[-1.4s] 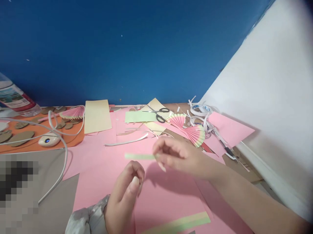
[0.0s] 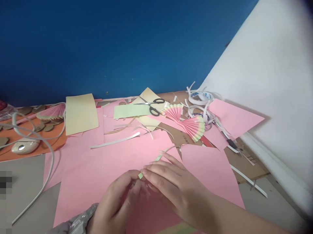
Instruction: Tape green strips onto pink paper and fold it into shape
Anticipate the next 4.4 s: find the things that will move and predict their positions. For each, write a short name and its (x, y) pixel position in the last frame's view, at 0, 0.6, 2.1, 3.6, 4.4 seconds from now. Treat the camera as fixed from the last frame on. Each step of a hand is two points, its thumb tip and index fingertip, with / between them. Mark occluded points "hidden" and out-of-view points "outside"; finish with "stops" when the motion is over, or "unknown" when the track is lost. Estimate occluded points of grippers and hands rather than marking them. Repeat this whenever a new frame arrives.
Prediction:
narrow green paper strip: (158, 158) (158, 158) (163, 164) (160, 158) (159, 159)
left hand: (141, 183)/(148, 176) (140, 184)/(146, 189) (144, 190)/(146, 202) (139, 179)/(144, 184) (142, 180)/(149, 179)
right hand: (157, 184)/(142, 174) (152, 187)/(139, 175) (154, 183)/(145, 189) (158, 187)/(141, 173) (162, 187)/(139, 176)

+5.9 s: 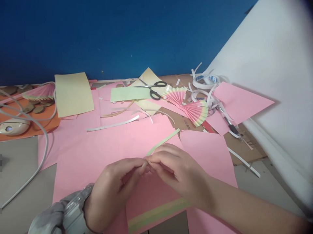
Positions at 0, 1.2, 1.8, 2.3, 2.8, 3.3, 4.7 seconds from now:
narrow green paper strip: (162, 142) (157, 144) (180, 124) (156, 163) (149, 152) (155, 170) (151, 172)
left hand: (144, 169)/(152, 167) (136, 160)/(141, 165) (139, 160)/(143, 171) (142, 190)/(149, 185) (142, 165)/(146, 181) (143, 175)/(146, 184) (146, 175)/(148, 184)
right hand: (155, 163)/(147, 168) (158, 172)/(153, 176) (190, 120)/(171, 121) (170, 150)/(149, 140) (162, 158)/(149, 142) (157, 168)/(168, 181) (158, 172)/(159, 178)

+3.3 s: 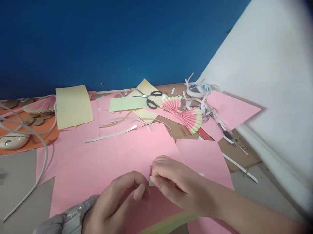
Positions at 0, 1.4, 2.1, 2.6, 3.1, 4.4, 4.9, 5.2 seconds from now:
narrow green paper strip: (153, 181) (149, 183) (150, 188) (150, 194) (151, 203) (147, 202) (145, 199) (156, 208)
white tape backing strip: hidden hidden (151, 179) (198, 112) hidden hidden hidden hidden
left hand: (142, 187)/(145, 197) (145, 187)/(147, 196) (145, 194)/(148, 196) unknown
right hand: (155, 179)/(166, 192) (156, 184)/(158, 189) (159, 177)/(156, 183) (216, 89)/(220, 99) (178, 193)/(159, 195) (156, 190)/(173, 205) (152, 197)/(155, 210) outside

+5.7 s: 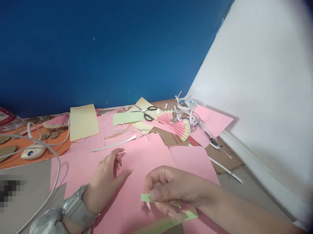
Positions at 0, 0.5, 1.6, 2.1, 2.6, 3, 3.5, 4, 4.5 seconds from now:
narrow green paper strip: (166, 201) (166, 201) (136, 169) (135, 169) (135, 171) stops
pink sheet with yellow-green border: (143, 187) (172, 212) (161, 202) stops
left hand: (129, 165)/(124, 152) (147, 210)/(156, 194) (143, 223)/(148, 204) (144, 222)/(148, 204) (143, 222)/(148, 204) (144, 224)/(148, 204) (140, 227)/(140, 198) (140, 226)/(132, 192) (137, 225)/(121, 181)
right hand: (149, 193)/(151, 200) (163, 187)/(164, 192) (130, 175)/(133, 180) (131, 174)/(134, 180) (130, 174)/(133, 180) (131, 174)/(134, 180) (134, 175)/(134, 180) (131, 175)/(134, 180) (131, 175)/(134, 181)

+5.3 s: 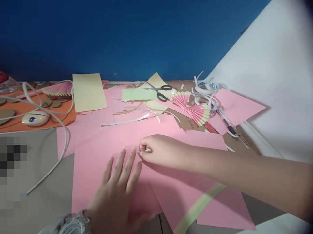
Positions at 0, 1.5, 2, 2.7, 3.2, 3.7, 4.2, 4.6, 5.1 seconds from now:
narrow green paper strip: (148, 150) (142, 153) (144, 153) (146, 153) (152, 147) (155, 147) stops
left hand: (149, 207)/(143, 160) (156, 210)/(139, 153) (161, 208)/(140, 154) (156, 203)/(140, 153) (153, 207)/(140, 153) (147, 196)/(141, 154) (133, 177)/(141, 151) (139, 177)/(144, 150) (136, 177)/(143, 151)
right hand: (147, 152)/(150, 158) (142, 146)/(155, 160) unknown

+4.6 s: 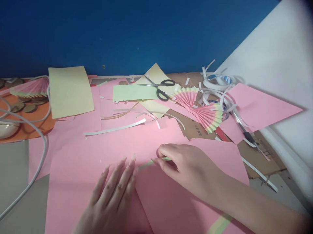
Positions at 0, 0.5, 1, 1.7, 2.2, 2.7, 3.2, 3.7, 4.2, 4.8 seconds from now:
left hand: (132, 201)/(137, 169) (128, 201)/(136, 170) (139, 211)/(135, 171) (144, 220)/(137, 170) (132, 205)/(142, 175) (127, 202)/(138, 174) (132, 208)/(138, 175) outside/(141, 175) (140, 231)/(133, 179) (151, 216)/(147, 170)
right hand: (163, 157)/(173, 165) (163, 156)/(172, 165) (163, 155)/(170, 164) (161, 157)/(167, 165) (161, 156)/(167, 164) (161, 156)/(168, 164) (162, 156)/(165, 164) (165, 154)/(175, 166) (163, 155)/(172, 165) (164, 155)/(168, 164)

